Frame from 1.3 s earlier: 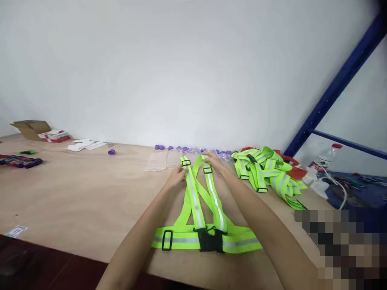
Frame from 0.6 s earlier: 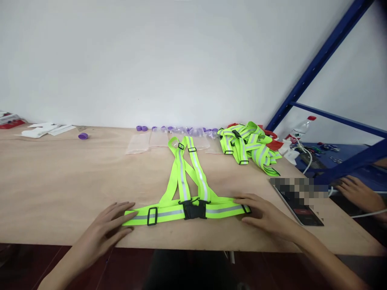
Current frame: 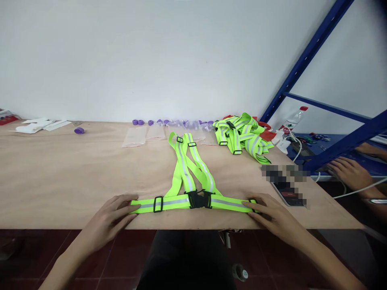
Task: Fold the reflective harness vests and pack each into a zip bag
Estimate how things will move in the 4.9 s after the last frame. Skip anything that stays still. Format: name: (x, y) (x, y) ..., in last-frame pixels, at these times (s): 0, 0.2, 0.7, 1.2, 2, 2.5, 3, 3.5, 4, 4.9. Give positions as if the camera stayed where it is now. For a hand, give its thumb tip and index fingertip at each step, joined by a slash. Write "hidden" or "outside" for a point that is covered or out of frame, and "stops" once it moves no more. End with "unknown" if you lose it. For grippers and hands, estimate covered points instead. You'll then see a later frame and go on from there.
left hand: (134, 215)/(142, 206) (136, 214)/(140, 200) (148, 204)/(143, 209) (180, 186)/(167, 199) (208, 206)/(210, 203) (215, 230)/(216, 207) (227, 272)/(232, 256) (198, 219)/(197, 194) (203, 233)/(202, 205) (206, 233)/(202, 205)
right hand: (249, 212)/(240, 203) (248, 207)/(240, 195) (179, 220)/(173, 205) (180, 231)/(180, 207) (247, 211)/(243, 196) (213, 192)/(209, 175) (175, 216)/(168, 198) (190, 191)/(182, 181) (191, 146)/(181, 141) (185, 138)/(182, 130)

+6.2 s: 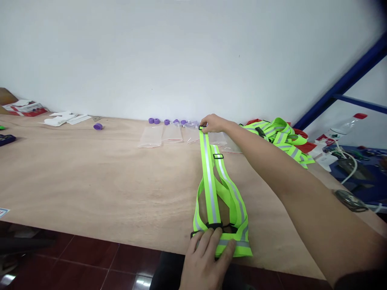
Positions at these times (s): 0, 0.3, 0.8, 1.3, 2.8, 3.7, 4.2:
left hand: (224, 256)/(234, 241) (223, 254)/(234, 238) (222, 255)/(233, 242) (218, 259)/(234, 244) (221, 258)/(232, 249) (221, 257)/(234, 250) (222, 260)/(236, 249)
right hand: (204, 132)/(201, 129) (202, 138)/(198, 136) (214, 153)/(213, 147) (223, 161)/(222, 158) (220, 148)/(219, 143) (191, 146)/(191, 143) (203, 148)/(203, 143)

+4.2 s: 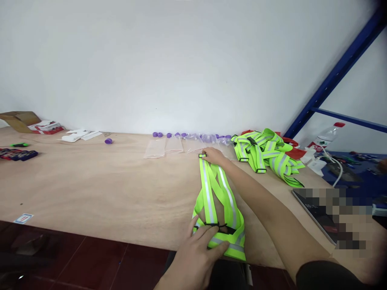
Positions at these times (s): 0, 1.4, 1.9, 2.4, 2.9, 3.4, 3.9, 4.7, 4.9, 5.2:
neon green reflective harness vest: (218, 209) (219, 204) (218, 203) (220, 209) (220, 202) (217, 198) (219, 204) (225, 204) (222, 203) (223, 202)
left hand: (219, 254)/(231, 244) (215, 247)/(222, 226) (215, 241)/(222, 220) (217, 259)/(222, 226) (220, 213)/(216, 220) (219, 210)/(212, 210) (220, 251)/(220, 218) (221, 206)/(215, 216) (219, 200)/(216, 203) (215, 197)/(219, 201)
right hand: (201, 157)/(201, 153) (230, 262)/(219, 229) (233, 244)/(218, 229) (232, 257)/(220, 238) (229, 216)/(230, 224) (231, 216)/(221, 207) (226, 252)/(222, 216) (228, 207)/(233, 213) (226, 202)/(231, 205) (228, 200)/(234, 206)

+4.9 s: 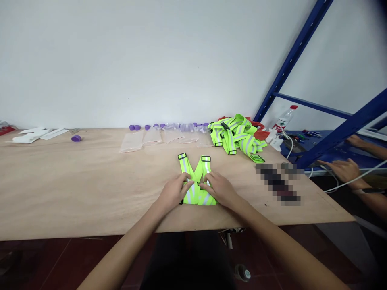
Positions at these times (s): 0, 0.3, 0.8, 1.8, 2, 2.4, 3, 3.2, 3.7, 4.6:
neon green reflective harness vest: (197, 184) (197, 183) (199, 184) (200, 195) (201, 196) (199, 202) (198, 190) (199, 188) (199, 186) (202, 190)
left hand: (193, 181)/(191, 184) (190, 179)/(194, 183) (194, 188)/(197, 182) (194, 206)/(201, 207) (196, 199)/(197, 198) (193, 236)/(193, 201) (194, 182)/(189, 193) (193, 175)/(190, 176) (193, 172)/(184, 162) (199, 203)/(198, 191)
right hand: (200, 183)/(205, 184) (202, 180)/(207, 185) (204, 201)/(206, 184) (208, 219)/(196, 198) (196, 241)/(195, 202) (203, 235)/(194, 201) (199, 189)/(200, 186) (198, 181)/(200, 178) (200, 178)/(211, 159) (201, 177)/(203, 180)

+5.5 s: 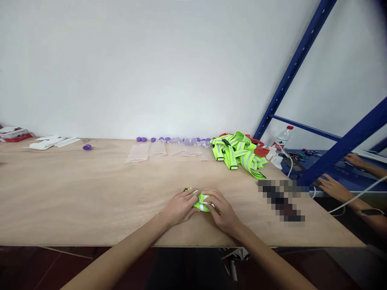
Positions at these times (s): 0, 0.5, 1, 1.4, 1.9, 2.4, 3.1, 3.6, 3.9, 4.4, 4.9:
left hand: (199, 209)/(201, 200) (200, 209)/(203, 201) (201, 209)/(200, 203) (203, 209)/(200, 202) (198, 207)/(204, 202) (193, 212)/(205, 201) (199, 212)/(209, 206) (194, 206)/(198, 200) (189, 205)/(191, 196) (193, 207)/(196, 194) (190, 199)/(191, 191)
right hand: (207, 203)/(201, 205) (201, 201)/(203, 201) (200, 205)/(193, 190) (204, 199)/(194, 188) (208, 205)/(193, 190) (208, 207)/(193, 191) (201, 211)/(192, 195) (199, 207)/(188, 196) (199, 208)/(189, 198) (197, 210)/(190, 200) (197, 208)/(189, 195)

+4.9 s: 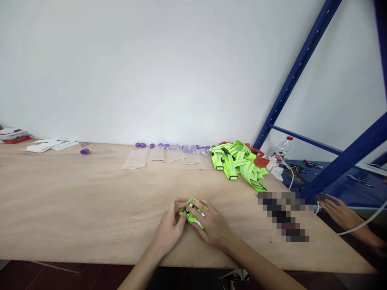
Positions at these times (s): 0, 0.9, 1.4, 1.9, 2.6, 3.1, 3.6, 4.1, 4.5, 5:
neon green reflective harness vest: (193, 213) (194, 215) (194, 216) (196, 234) (209, 232) (206, 226) (203, 229) (196, 231) (197, 230) (189, 227)
clear plastic zip bag: (135, 159) (137, 161) (145, 168) (176, 198) (185, 201) (186, 201) (181, 201) (166, 212) (166, 214) (170, 210)
left hand: (186, 212)/(187, 203) (133, 169)/(134, 169) (136, 180)/(139, 183) (176, 215)/(184, 205) (197, 218)/(200, 199) (186, 227)/(176, 207) (188, 220)/(187, 207) (190, 218)/(181, 204) (193, 221)/(191, 210) (191, 220)/(192, 212)
right hand: (194, 221)/(185, 207) (193, 226)/(188, 211) (194, 225)/(188, 210) (199, 243)/(191, 224) (209, 239)/(199, 221) (210, 229)/(201, 216) (205, 237)/(194, 224) (197, 240)/(193, 223) (197, 239)/(203, 221) (193, 235)/(190, 229)

